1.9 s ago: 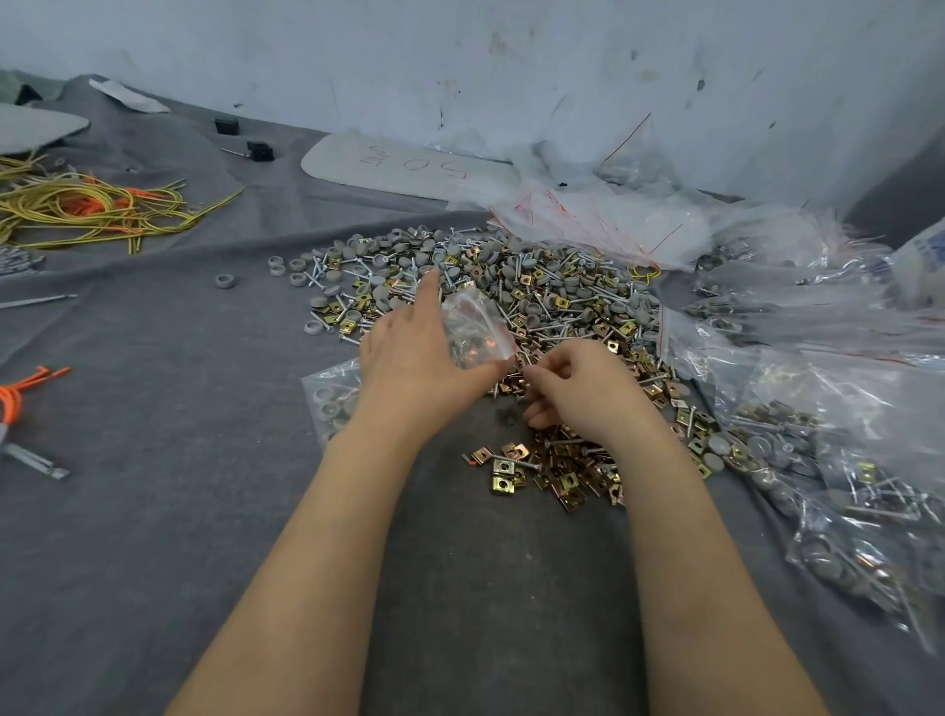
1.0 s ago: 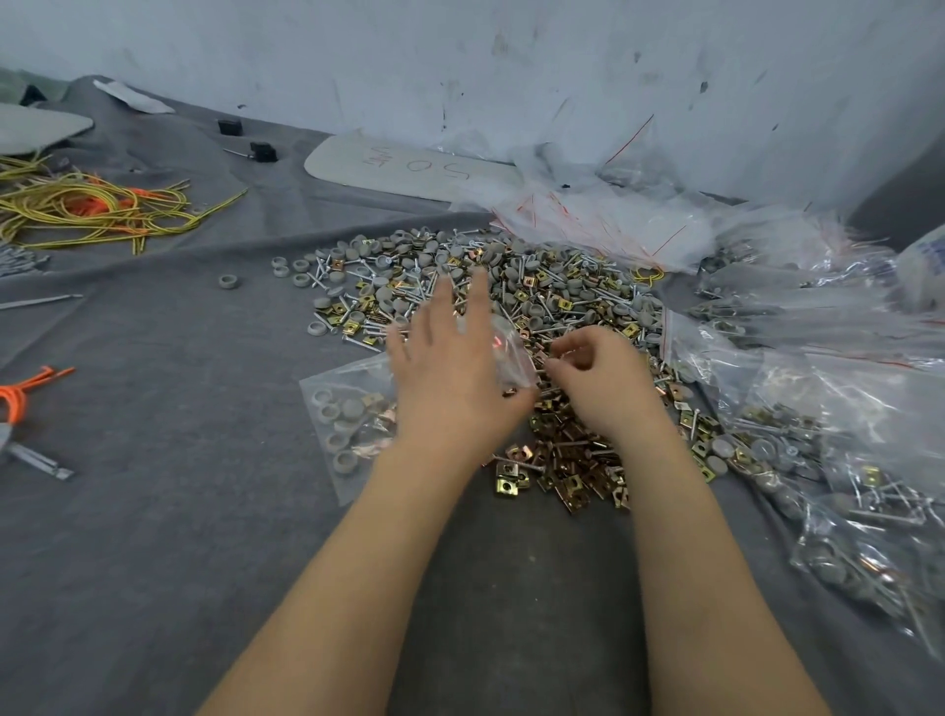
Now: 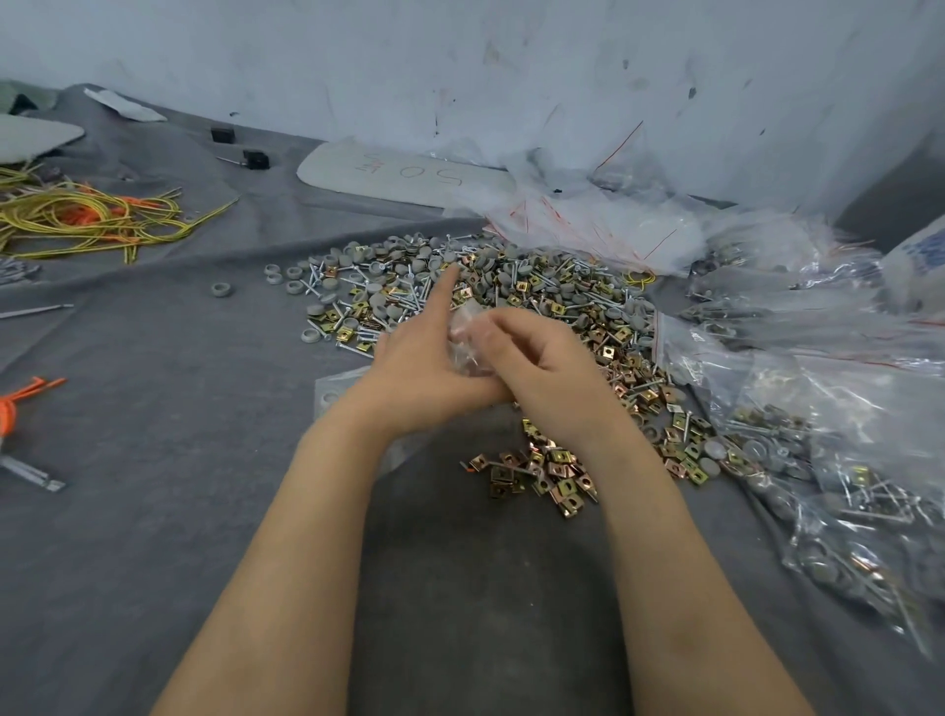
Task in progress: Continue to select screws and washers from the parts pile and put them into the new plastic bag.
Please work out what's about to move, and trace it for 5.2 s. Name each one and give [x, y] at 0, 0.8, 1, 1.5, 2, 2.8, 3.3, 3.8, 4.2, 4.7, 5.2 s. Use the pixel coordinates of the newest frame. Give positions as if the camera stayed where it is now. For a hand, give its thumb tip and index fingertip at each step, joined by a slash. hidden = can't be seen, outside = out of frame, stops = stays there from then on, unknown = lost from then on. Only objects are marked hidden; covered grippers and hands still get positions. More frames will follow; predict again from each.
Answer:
clear zip bag filled with screws and washers: [461, 340] [407, 293] [437, 313] [470, 342] [446, 322] [437, 317] [441, 318] [444, 319] [452, 325] [382, 414] [487, 365]
left hand: [525, 381]/[462, 255] [473, 288]/[403, 237] [502, 317]/[433, 253] [534, 369]/[466, 275] [511, 333]/[433, 254] [500, 321]/[424, 248] [501, 323]/[423, 252] [507, 326]/[428, 251] [511, 335]/[432, 252] [540, 384]/[504, 260] [533, 404]/[466, 275]
right hand: [467, 314]/[449, 338] [494, 380]/[490, 366] [506, 359]/[499, 363] [541, 294]/[536, 288] [531, 403]/[521, 387] [521, 390]/[522, 388] [518, 390]/[527, 398] [508, 414]/[521, 414] [517, 405]/[508, 403] [532, 370]/[534, 371] [551, 311]/[554, 302]

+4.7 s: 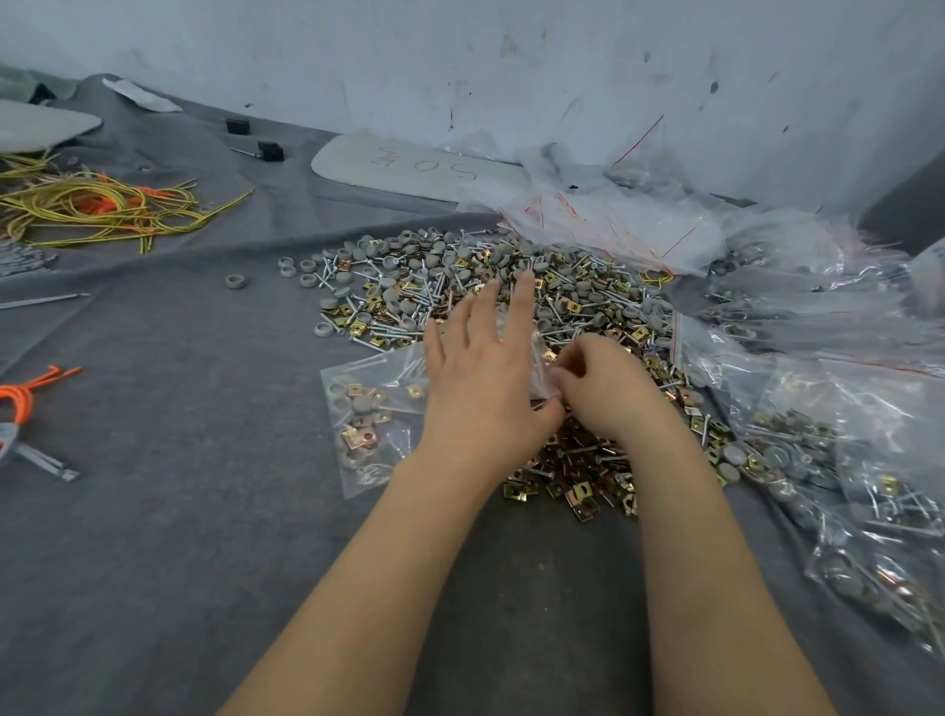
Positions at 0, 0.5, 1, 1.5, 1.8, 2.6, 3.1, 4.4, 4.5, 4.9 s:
clear zip bag filled with screws and washers: [396, 410] [503, 363] [495, 339] [481, 323] [481, 325] [513, 367] [492, 334] [493, 335] [499, 337] [485, 325]
left hand: [556, 383]/[523, 255] [549, 404]/[483, 270] [544, 376]/[473, 265] [528, 353]/[456, 254] [530, 354]/[453, 254] [550, 415]/[492, 286] [537, 369]/[470, 261] [531, 368]/[466, 261] [537, 374]/[472, 263] [520, 361]/[458, 262]
right hand: [548, 369]/[549, 370] [569, 309]/[573, 299] [562, 308]/[559, 305] [538, 389]/[544, 388] [540, 401]/[551, 401] [557, 391]/[559, 397] [538, 384]/[555, 383] [571, 315]/[572, 319] [549, 313]/[547, 311] [551, 366]/[539, 351]

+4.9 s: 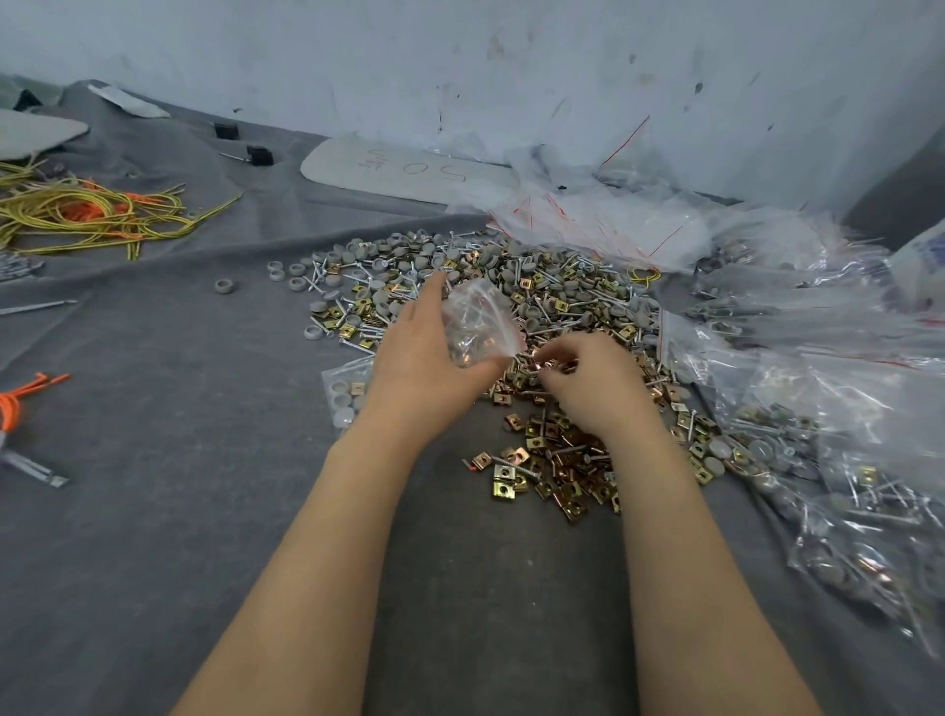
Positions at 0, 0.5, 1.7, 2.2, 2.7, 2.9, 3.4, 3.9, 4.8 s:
clear zip bag filled with screws and washers: [472, 325] [477, 328] [468, 317] [459, 307] [460, 307] [463, 310] [457, 307] [454, 308] [464, 314]
left hand: [508, 360]/[445, 263] [510, 366]/[450, 265] [498, 346]/[435, 260] [488, 333]/[425, 251] [484, 336]/[423, 254] [488, 334]/[427, 255] [482, 332]/[421, 253] [481, 332]/[422, 253] [488, 335]/[427, 257]
right hand: [539, 365]/[528, 350] [553, 310]/[565, 303] [577, 292]/[563, 286] [558, 299]/[543, 292] [485, 363]/[489, 356] [511, 336]/[514, 333] [486, 384]/[493, 366] [506, 369]/[498, 361] [483, 247]/[487, 249]

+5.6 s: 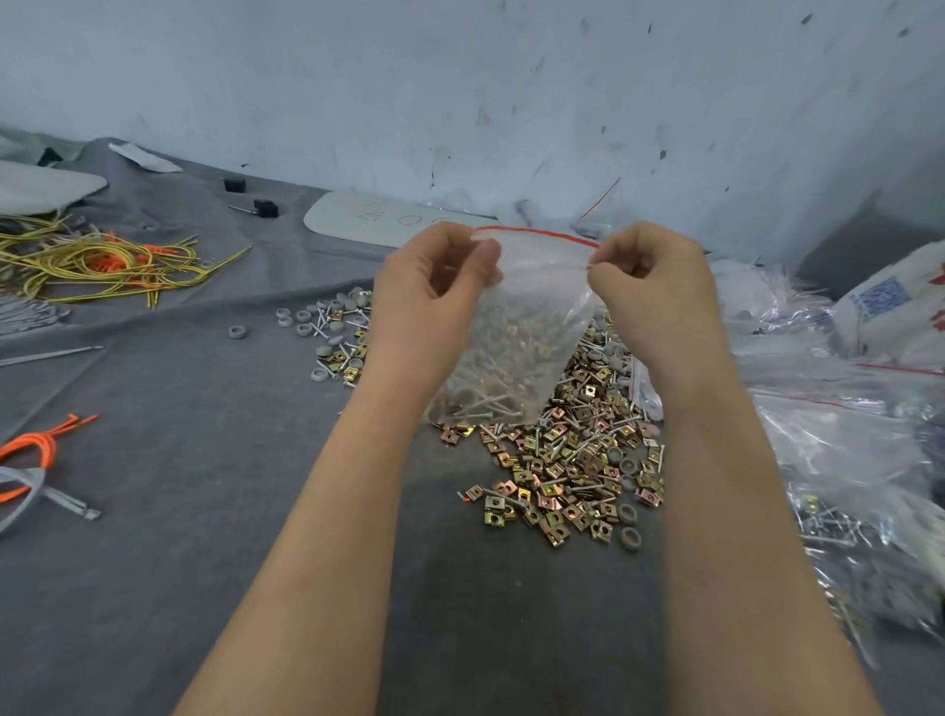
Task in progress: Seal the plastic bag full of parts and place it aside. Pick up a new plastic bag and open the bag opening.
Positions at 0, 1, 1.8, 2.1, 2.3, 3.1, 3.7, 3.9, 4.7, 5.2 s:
clear zip bag filled with screws and washers: [514, 328] [540, 343] [600, 286] [692, 274] [746, 305] [729, 351] stops
clear zip bag, nearly empty: hidden hidden hidden hidden hidden [558, 261] [563, 245] [534, 301] [439, 350] [452, 339]
left hand: [493, 242]/[498, 255] [552, 251]/[542, 280] [612, 192]/[609, 212] [697, 172]/[679, 160] [656, 206]/[646, 204] [526, 251]/[533, 258] [562, 251]/[571, 262] [491, 314]/[518, 307] [461, 365]/[471, 370] [477, 379]/[488, 370]
right hand: [594, 273]/[586, 262] [553, 242]/[549, 248] [650, 260]/[668, 232] [715, 213]/[712, 221] [787, 280]/[807, 274] [562, 303]/[568, 303] [561, 268]/[550, 264] [498, 324]/[488, 314] [479, 378]/[471, 361] [480, 369]/[463, 350]

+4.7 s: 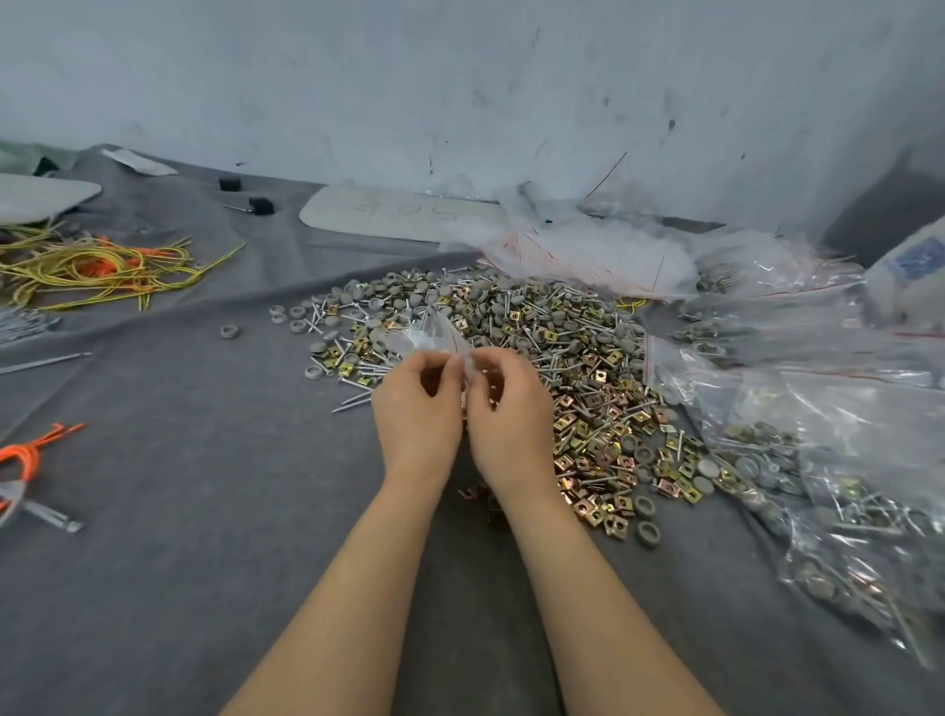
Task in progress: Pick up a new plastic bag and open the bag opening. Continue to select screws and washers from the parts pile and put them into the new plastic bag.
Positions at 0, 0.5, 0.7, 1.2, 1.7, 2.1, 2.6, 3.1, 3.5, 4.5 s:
clear zip bag, nearly empty: [434, 340] [447, 327] [459, 329] [497, 344] [392, 434] [328, 438] [338, 459] [329, 456] [335, 450] [340, 457]
left hand: [458, 354]/[468, 359] [476, 368]/[487, 358] [484, 359]/[490, 367] [585, 404]/[534, 244] [540, 460]/[490, 329] [481, 386]/[418, 317] [492, 399]/[424, 326] [499, 426]/[436, 335] [494, 423]/[441, 336] [503, 426]/[436, 328]
right hand: [478, 367]/[470, 349] [478, 357]/[460, 339] [496, 354]/[473, 357] [478, 352]/[474, 348] [464, 427]/[449, 427] [539, 301]/[543, 286] [476, 321]/[491, 299] [565, 361]/[527, 327] [554, 364]/[549, 354] [516, 346]/[530, 342]

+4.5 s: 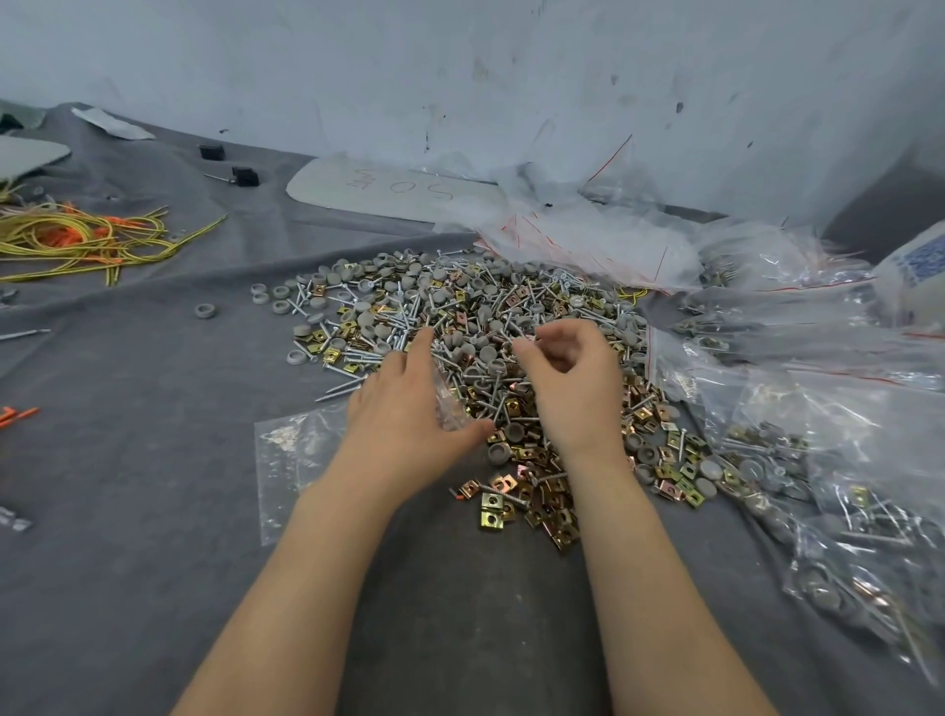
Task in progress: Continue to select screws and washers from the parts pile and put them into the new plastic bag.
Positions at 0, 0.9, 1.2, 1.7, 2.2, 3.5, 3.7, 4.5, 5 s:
clear zip bag, nearly empty: [322, 450] [323, 452] [325, 450] [322, 449] [325, 448] [331, 448] [333, 448] [327, 451] [372, 456]
left hand: [499, 421]/[429, 314] [497, 414]/[428, 313] [491, 411]/[430, 309] [494, 410]/[428, 310] [496, 407]/[432, 305] [499, 409]/[435, 307] [502, 411]/[437, 307] [507, 419]/[438, 306] [577, 462]/[604, 371]
right hand: [515, 336]/[531, 332] [519, 356]/[524, 355] [459, 354]/[459, 357] [499, 366]/[508, 366] [559, 325]/[549, 322] [540, 338]/[526, 324] [561, 366]/[550, 355] [546, 377]/[538, 368] [551, 380]/[539, 389]

